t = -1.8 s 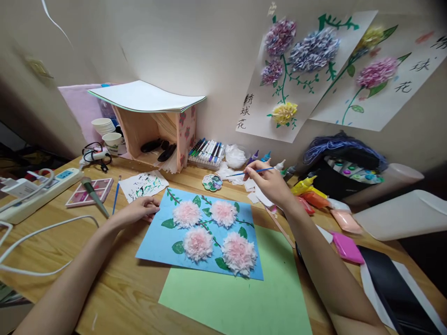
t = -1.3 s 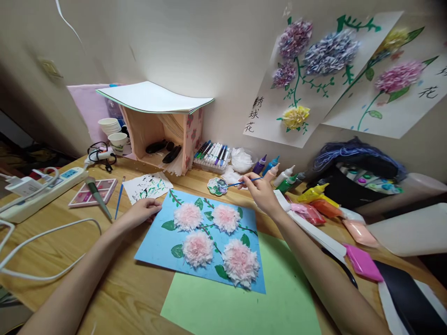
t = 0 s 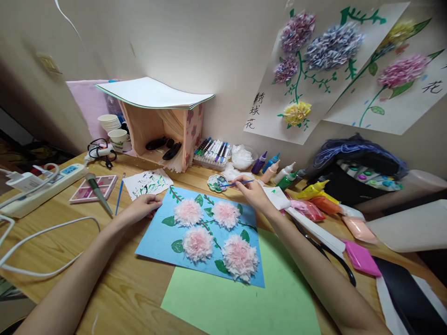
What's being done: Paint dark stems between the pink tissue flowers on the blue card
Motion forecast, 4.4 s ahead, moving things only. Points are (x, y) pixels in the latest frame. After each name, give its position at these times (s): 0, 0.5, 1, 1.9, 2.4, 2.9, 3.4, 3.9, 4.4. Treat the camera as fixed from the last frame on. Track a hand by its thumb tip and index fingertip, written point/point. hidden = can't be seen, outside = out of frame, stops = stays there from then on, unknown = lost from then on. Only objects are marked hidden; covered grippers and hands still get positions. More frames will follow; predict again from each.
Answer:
blue card with pink tissue flowers: (205, 234) (205, 234) (205, 235) (184, 193) (168, 92) (153, 93) stops
thin blue paintbrush: (237, 183) (238, 185) (247, 179) (346, 146) (294, 156) (298, 162) outside hidden hidden
left hand: (170, 205)/(162, 207) (169, 205)/(163, 207) (168, 206)/(163, 207) (102, 134)/(109, 142) (100, 51)/(105, 61) (91, 30)/(89, 33) unknown
right hand: (234, 182)/(232, 183) (237, 187)/(231, 188) (243, 176)/(239, 179) (351, 139)/(324, 146) (300, 153)/(277, 159) (299, 158)/(283, 162) outside unknown

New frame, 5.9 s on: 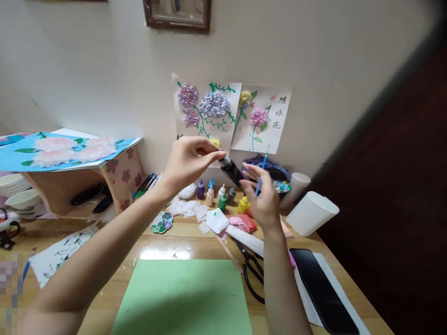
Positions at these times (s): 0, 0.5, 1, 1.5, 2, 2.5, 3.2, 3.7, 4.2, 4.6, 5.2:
thin blue paintbrush: (261, 174) (185, 193) (168, 193) (167, 200) (168, 201) (168, 202) (168, 204) (168, 204) (169, 203) (168, 200) (169, 197)
black paint bottle: (234, 173) (184, 207) (177, 202) (175, 208) (175, 208) (176, 208) (177, 208) (176, 209) (177, 209) (177, 206) (178, 204)
gray nozzle cap: (223, 160) (163, 208) hidden hidden hidden hidden hidden hidden hidden hidden hidden
left hand: (226, 155)/(223, 157) (150, 218)/(153, 202) (159, 217)/(162, 213) (154, 223)/(165, 202) (158, 218)/(167, 203) (160, 217)/(169, 204) (160, 218)/(167, 209) (160, 218)/(167, 210) (161, 217)/(167, 211) (159, 216)/(168, 201) (159, 214)/(160, 205)
right hand: (243, 182)/(247, 168) (167, 216)/(172, 202) (150, 212)/(158, 197) (156, 215)/(157, 205) (159, 216)/(159, 208) (162, 216)/(160, 209) (162, 216)/(160, 210) (162, 216)/(160, 211) (162, 216)/(162, 210) (156, 215)/(160, 205) (156, 214)/(159, 203)

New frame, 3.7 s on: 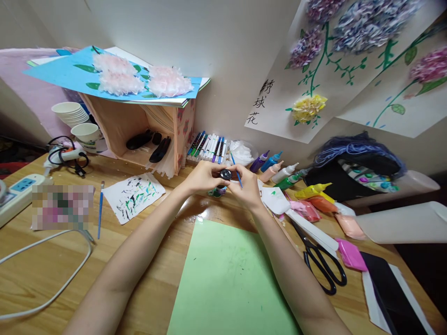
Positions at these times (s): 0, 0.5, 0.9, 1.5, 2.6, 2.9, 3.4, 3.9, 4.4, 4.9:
thin blue paintbrush: (236, 169) (237, 169) (239, 165) (242, 162) (238, 167) (238, 167) (238, 168) (238, 168) (237, 168) (247, 160)
black paint bottle: (225, 174) (225, 174) (226, 171) (229, 169) (227, 173) (227, 174) (227, 174) (227, 175) (226, 175) (232, 168)
left hand: (228, 183)/(233, 175) (228, 182)/(232, 177) (228, 181)/(236, 166) (230, 178)/(229, 169) (224, 179)/(225, 175) (223, 179)/(225, 176) (219, 178)/(224, 176) (218, 179)/(224, 176) (218, 179)/(225, 177) (234, 179)/(233, 166)
right hand: (227, 181)/(226, 175) (226, 181)/(227, 174) (224, 179)/(226, 169) (225, 178)/(227, 166) (226, 180)/(232, 178) (225, 181)/(231, 179) (225, 180)/(232, 179) (224, 181)/(234, 181) (224, 181)/(234, 181) (226, 178)/(238, 172)

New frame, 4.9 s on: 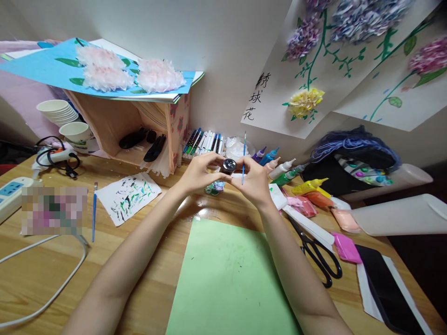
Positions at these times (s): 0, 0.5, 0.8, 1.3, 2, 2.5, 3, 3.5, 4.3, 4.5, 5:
thin blue paintbrush: (244, 158) (281, 159) (260, 155) (260, 155) (250, 190) (242, 183) (251, 177) (261, 193) (213, 178) (196, 163) (197, 166)
black paint bottle: (228, 167) (273, 147) (261, 160) (254, 167) (236, 179) (238, 178) (244, 179) (256, 207) (183, 176) (177, 179) (175, 177)
gray nozzle cap: hidden (237, 149) (247, 151) (246, 164) (234, 152) (236, 162) (239, 175) (246, 201) (187, 166) stops
left hand: (231, 177)/(229, 164) (226, 145)/(233, 138) (256, 174)/(264, 139) (260, 180)/(277, 149) (244, 161)/(265, 155) (251, 166)/(257, 170) (257, 182)/(243, 164) (248, 214)/(250, 200) (189, 175)/(185, 169) (186, 175)/(184, 170) (189, 174)/(186, 170)
right hand: (223, 176)/(235, 170) (269, 152)/(267, 147) (265, 168)/(258, 155) (263, 176)/(256, 162) (226, 194)/(223, 170) (223, 194)/(221, 183) (232, 189)/(235, 172) (242, 207)/(244, 197) (197, 176)/(204, 177) (185, 167)/(192, 169) (189, 165)/(191, 163)

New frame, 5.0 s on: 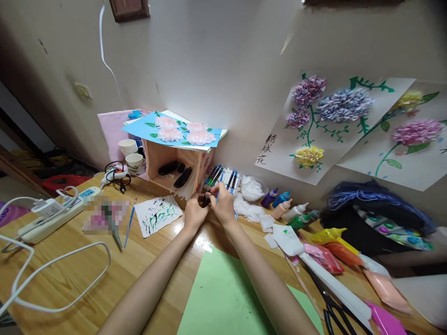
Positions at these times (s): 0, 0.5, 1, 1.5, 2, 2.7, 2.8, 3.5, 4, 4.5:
thin blue paintbrush: (217, 195) (217, 191) (219, 188) (218, 187) (220, 187) (249, 181) (266, 189) (302, 215) (320, 223) (317, 224)
gray nozzle cap: (208, 195) (209, 195) (209, 194) (209, 194) (210, 194) (229, 187) (239, 188) (298, 222) (327, 233) (317, 235)
left hand: (209, 201)/(207, 197) (210, 202)/(207, 197) (210, 203)/(207, 197) (210, 202)/(207, 197) (210, 203)/(208, 197) (209, 200)/(206, 193) (210, 200)/(206, 193) (170, 166)/(180, 168) (166, 143)/(172, 147) unknown
right hand: (211, 193)/(212, 192) (209, 193)/(213, 191) (213, 192)/(213, 190) (211, 191)/(212, 191) (211, 191)/(216, 190) (231, 185)/(243, 190) (243, 190)/(258, 197) (312, 224)/(305, 223) (334, 237)/(321, 227) (326, 237)/(314, 233)

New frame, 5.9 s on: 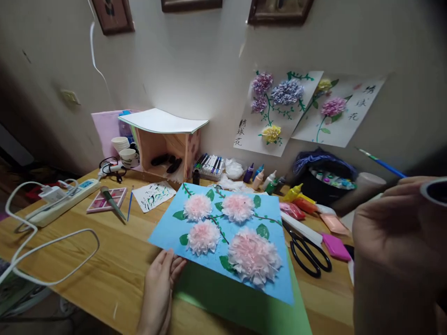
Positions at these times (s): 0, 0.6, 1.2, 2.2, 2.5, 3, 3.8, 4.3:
thin blue paintbrush: hidden (305, 184) (251, 208) (269, 184) (241, 183) (167, 184) (164, 189) (156, 188)
gray nozzle cap: hidden (287, 180) (228, 198) (212, 190) (174, 191) (136, 195) stops
left hand: (179, 248)/(175, 248) (194, 254)/(198, 257) (232, 205)/(231, 191) (215, 194)/(212, 188) (178, 192)/(173, 189) (141, 193)/(137, 193) stops

